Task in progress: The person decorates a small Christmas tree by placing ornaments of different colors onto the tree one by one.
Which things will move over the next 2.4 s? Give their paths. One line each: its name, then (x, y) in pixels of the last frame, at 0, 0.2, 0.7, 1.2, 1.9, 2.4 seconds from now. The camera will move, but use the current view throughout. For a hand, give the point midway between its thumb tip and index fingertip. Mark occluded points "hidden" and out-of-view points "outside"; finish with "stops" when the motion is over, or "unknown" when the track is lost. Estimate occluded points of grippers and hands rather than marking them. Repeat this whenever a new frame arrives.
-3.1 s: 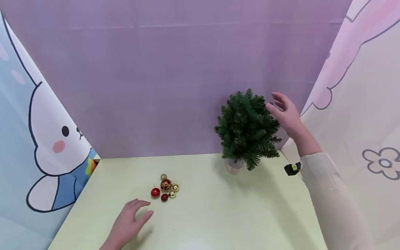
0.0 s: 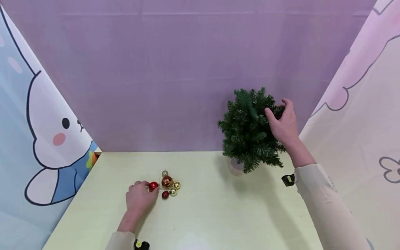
shiny red ball ornament: (153, 186) (153, 186) (155, 181) (163, 171) (178, 157) (189, 151)
left hand: (152, 187) (152, 187) (154, 180) (161, 172) (177, 159) (189, 154)

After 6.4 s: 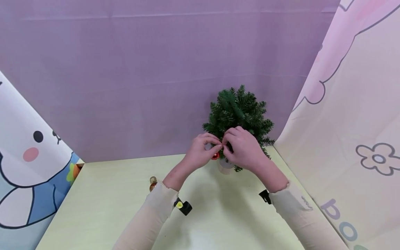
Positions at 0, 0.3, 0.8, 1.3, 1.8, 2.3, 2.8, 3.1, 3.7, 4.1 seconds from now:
shiny red ball ornament: (215, 156) (214, 153) (219, 151) (220, 149) (223, 151) (222, 152) (220, 154) stops
left hand: (221, 146) (220, 145) (218, 142) (218, 140) (219, 143) (219, 144) (219, 147) (216, 149) (201, 160) (191, 166)
right hand: (223, 146) (219, 148) (221, 144) (223, 141) (224, 143) (224, 145) (222, 148) (227, 149) (250, 122) (260, 90)

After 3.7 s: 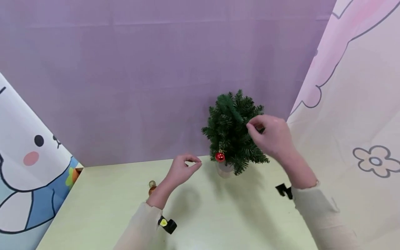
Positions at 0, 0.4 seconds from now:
left hand: (200, 163) (190, 169)
right hand: (248, 125) (257, 93)

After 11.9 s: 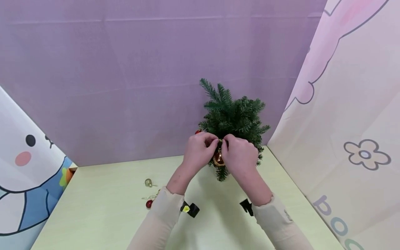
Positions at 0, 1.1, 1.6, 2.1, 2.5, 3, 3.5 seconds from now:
left hand: (217, 141) (216, 142) (214, 146) (209, 146) (193, 154) (165, 169) unknown
right hand: (223, 141) (223, 144) (222, 145) (225, 137) (242, 114) (243, 95) unknown

